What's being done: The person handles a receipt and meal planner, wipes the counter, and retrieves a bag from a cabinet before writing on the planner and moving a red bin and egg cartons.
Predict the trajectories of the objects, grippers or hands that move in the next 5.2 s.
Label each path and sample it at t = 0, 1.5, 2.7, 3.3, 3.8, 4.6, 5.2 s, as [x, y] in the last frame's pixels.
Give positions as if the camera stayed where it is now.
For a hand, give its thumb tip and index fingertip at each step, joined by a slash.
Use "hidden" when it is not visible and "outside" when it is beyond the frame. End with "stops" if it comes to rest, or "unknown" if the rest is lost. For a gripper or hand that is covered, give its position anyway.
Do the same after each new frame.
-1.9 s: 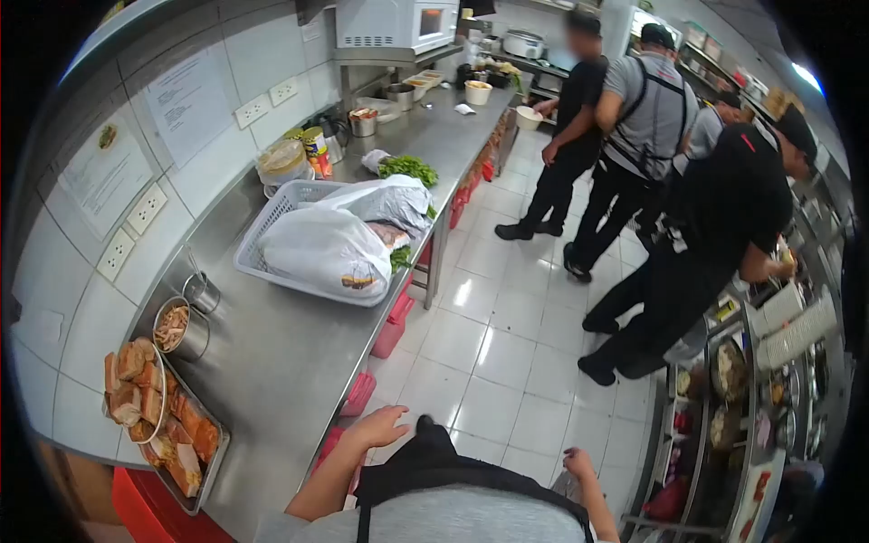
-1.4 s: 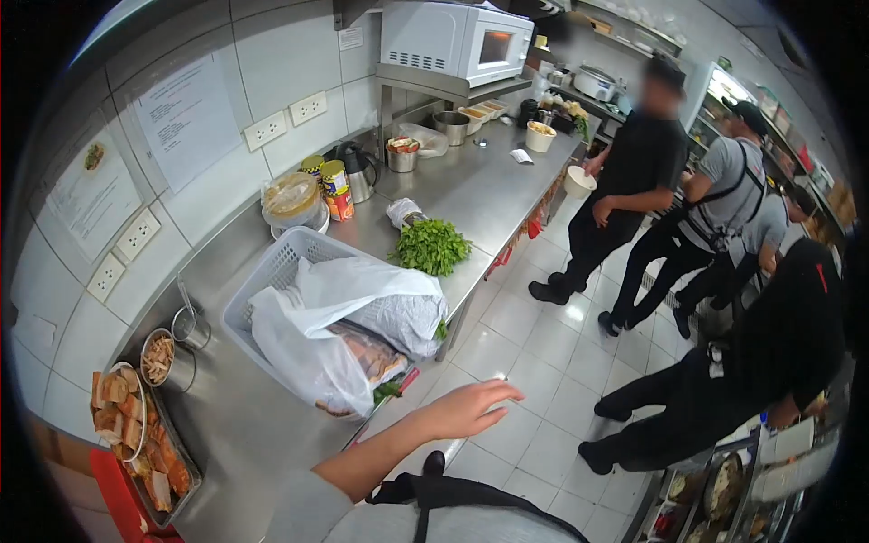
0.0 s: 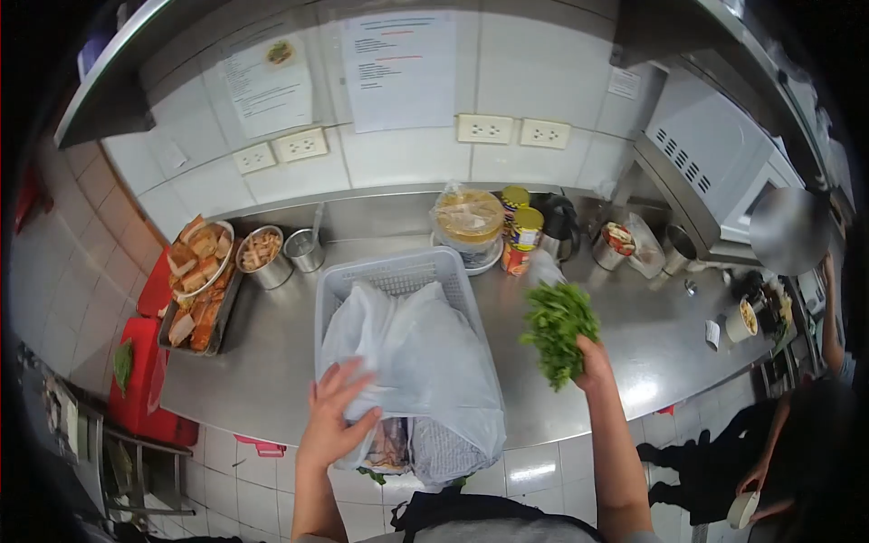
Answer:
bunch of leafy green herbs: [557, 323] [471, 299] stops
white paper receipt: [713, 333] [713, 333] [775, 290] [713, 303] stops
left hand: [380, 420]/[378, 390] [717, 351]/[713, 355] [775, 295]/[776, 291] [711, 307]/[703, 299] [762, 309]/[763, 297] [833, 240]/[826, 227] [820, 233]/[818, 216]
right hand: [570, 336]/[567, 320] [751, 434]/[754, 431] [764, 392]/[764, 388] [782, 357]/[781, 355] [782, 313]/[788, 321] [786, 329]/[792, 316] [829, 228]/[826, 222]

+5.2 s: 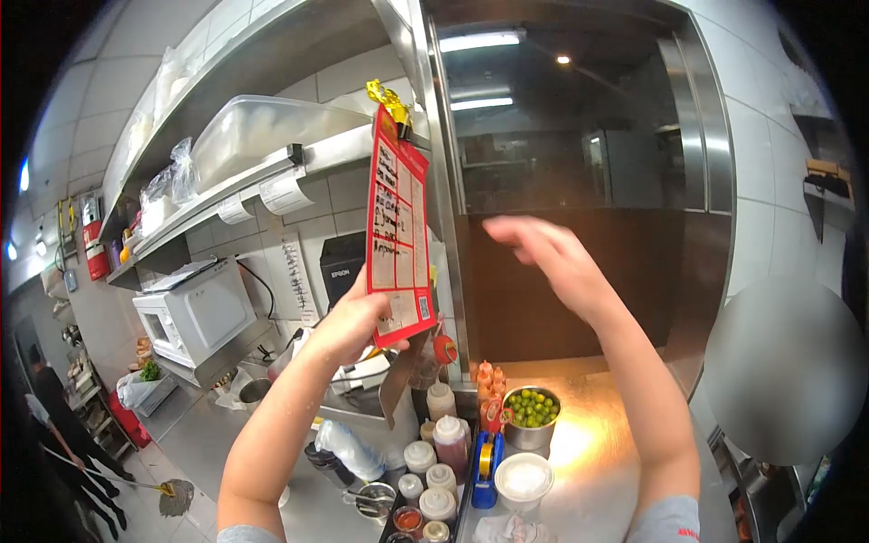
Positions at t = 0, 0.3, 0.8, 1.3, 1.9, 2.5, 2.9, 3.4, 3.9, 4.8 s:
red meal planner sheet: [399, 231] [400, 228] [431, 232] [518, 374] [628, 507] [599, 526] stops
white wiping cloth: [319, 352] [319, 352] [319, 352] [319, 352] [319, 352] [329, 354] [330, 322] [208, 368] [309, 470] [309, 470]
white charger with black cable: [362, 374] [362, 374] [362, 374] [362, 374] [362, 374] [362, 374] [344, 376] [367, 373] [391, 299] outside
left hand: [390, 310]/[400, 257] [389, 313]/[393, 257] [424, 325]/[415, 274] [480, 467]/[488, 415] outside [310, 369]/[321, 337] [305, 326]/[304, 309] [189, 346]/[182, 338] [261, 417]/[247, 395] outside/[343, 541]
right hand: [524, 235]/[495, 233] [416, 69]/[398, 91] [393, 74]/[379, 104] [451, 122]/[452, 122] [632, 542]/[634, 511] [588, 489]/[600, 453] [322, 395]/[300, 361] [349, 398]/[335, 358] [347, 328]/[356, 294] outside/[320, 519]

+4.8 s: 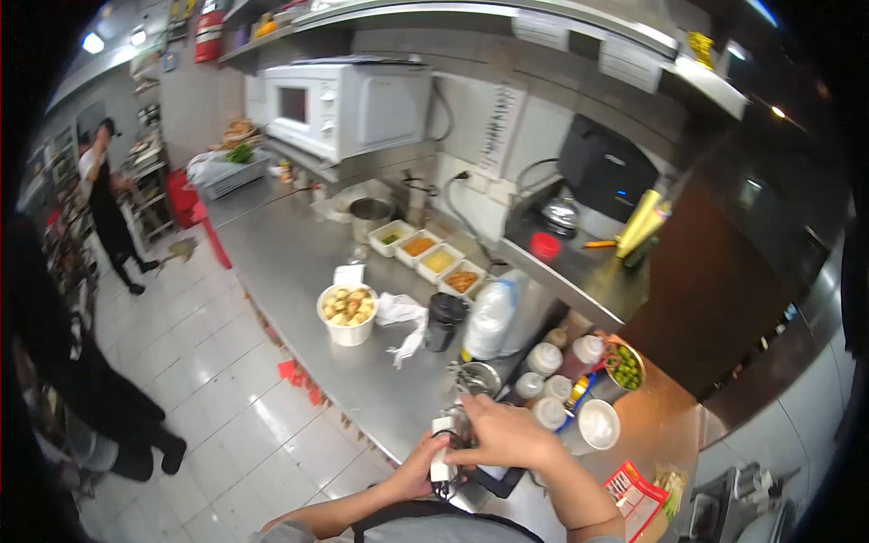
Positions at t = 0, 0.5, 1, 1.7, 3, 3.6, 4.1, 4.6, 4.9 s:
white charger with black cable: [445, 452] [283, 306] [309, 237] [323, 240] stops
stack of yellow and pink papers: [642, 223] [642, 223] [639, 223] [583, 183] [347, 259] [448, 360] [432, 508] outside outside
small red-lidded container: [545, 246] [545, 246] [545, 246] hidden [607, 265] [619, 265] stops
left hand: [446, 437]/[461, 427] [281, 283]/[285, 293] [317, 229]/[305, 227] [301, 229]/[340, 210] [330, 248]/[343, 242] [421, 344]/[443, 302] [406, 506]/[439, 496] outside outside
right hand: [453, 458]/[472, 400] [578, 251]/[584, 232] [634, 207]/[679, 184] [573, 184]/[619, 178] [596, 258]/[596, 248] [436, 360]/[488, 351] [434, 535]/[482, 538] outside outside

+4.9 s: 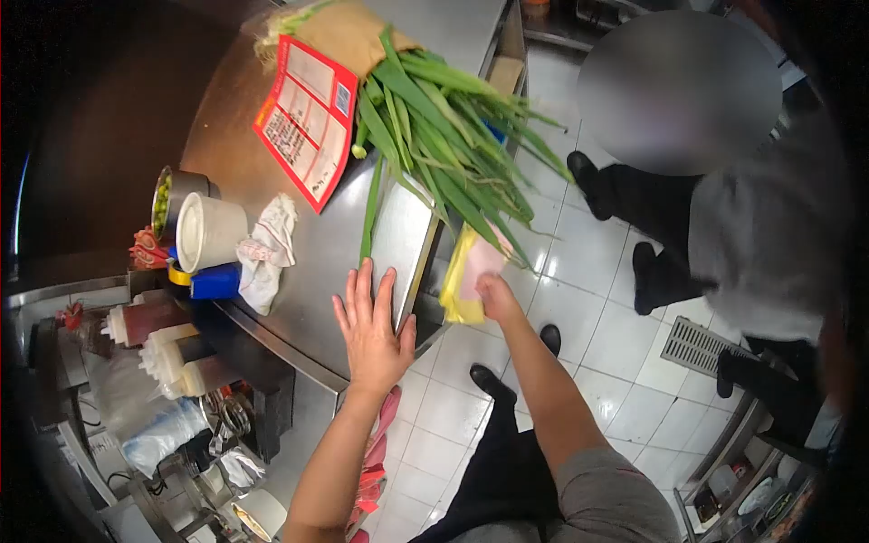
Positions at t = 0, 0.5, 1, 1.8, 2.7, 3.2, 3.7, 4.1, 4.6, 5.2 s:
white wiping cloth: [242, 466] [242, 466] [242, 466] [242, 466] [242, 466] [242, 466] [242, 466] [242, 466] [298, 504] [279, 525]
stack of yellow and pink papers: [474, 274] [418, 271] [413, 267] [476, 243] hidden hidden hidden hidden hidden hidden
paper bowl of fried tofu: [258, 516] [258, 516] [258, 516] [258, 516] [258, 516] [258, 516] [258, 516] [256, 515] outside outside
left hand: [405, 323]/[389, 272] [410, 318]/[392, 272] [412, 317]/[391, 273] [407, 321]/[391, 274] [403, 326]/[384, 276] [397, 334]/[370, 291] [334, 519]/[292, 514] [256, 536]/[266, 527] outside outside
right hand: [477, 285]/[481, 285] [410, 238]/[410, 234] [403, 236]/[402, 228] [497, 258]/[521, 228] [466, 247]/[491, 232] [442, 335]/[440, 327] [503, 383]/[501, 373] [244, 507]/[245, 509] [309, 533]/[305, 526] outside

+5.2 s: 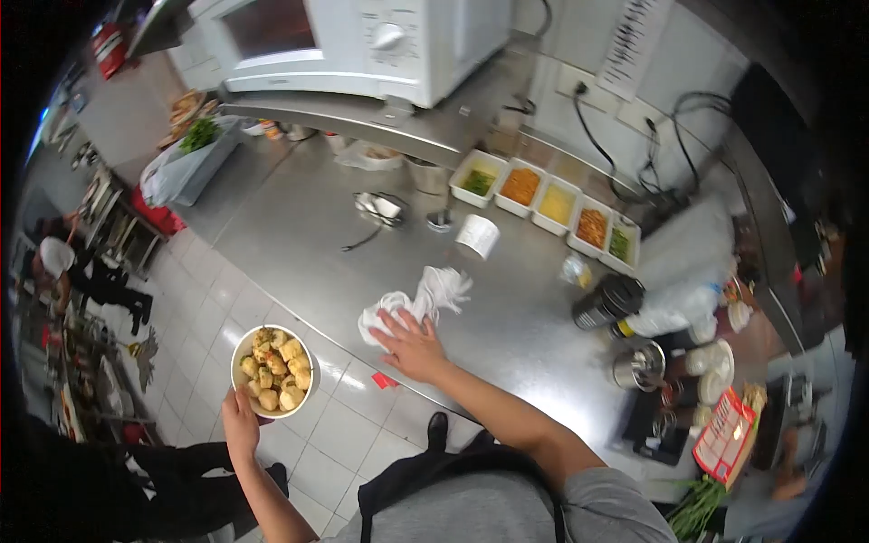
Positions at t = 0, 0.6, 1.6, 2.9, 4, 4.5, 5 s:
white wiping cloth: [414, 304] [565, 428] [401, 354] [514, 357] stops
paper bowl of fried tofu: [273, 372] [481, 300] [533, 280] stops
black tray of condiment bottles: [675, 400] [675, 400] [675, 400] [714, 389] [732, 404] stops
left hand: [239, 386]/[251, 398] [446, 291]/[450, 306] [433, 328]/[437, 303] [697, 277]/[683, 268] [623, 374]/[619, 375] [626, 373]/[623, 377] [630, 386]/[645, 379]
right hand: [390, 355]/[379, 325] [577, 460]/[572, 453] [419, 377]/[400, 367] [699, 394]/[706, 368] [726, 413]/[722, 400] [734, 435]/[737, 423] [754, 447]/[759, 428]

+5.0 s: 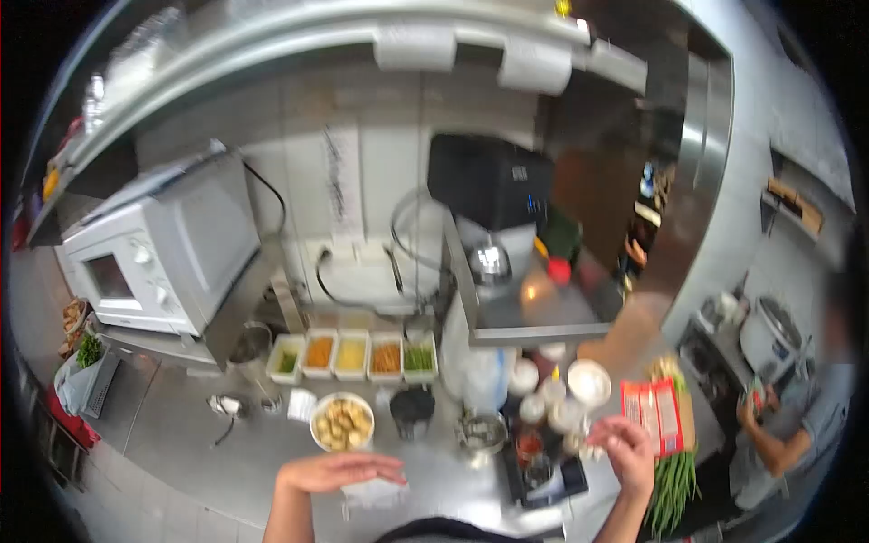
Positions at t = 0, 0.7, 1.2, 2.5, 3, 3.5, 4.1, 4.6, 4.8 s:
clear bag of white items: hidden [106, 77] [106, 77] [113, 95] [112, 92] [121, 83] stops
left hand: [375, 474]/[402, 463] [259, 506]/[294, 464] [117, 118]/[118, 84] [143, 75]/[148, 80] [139, 80]/[144, 82] [140, 80]/[144, 82] [139, 82]/[144, 89] stops
right hand: [609, 440]/[606, 421] [313, 70]/[294, 22] [167, 61]/[170, 44] [167, 56]/[171, 52] [155, 61]/[172, 50] [173, 32]/[182, 24] [160, 42]/[169, 35] [162, 41]/[167, 38] [169, 36]/[175, 33]

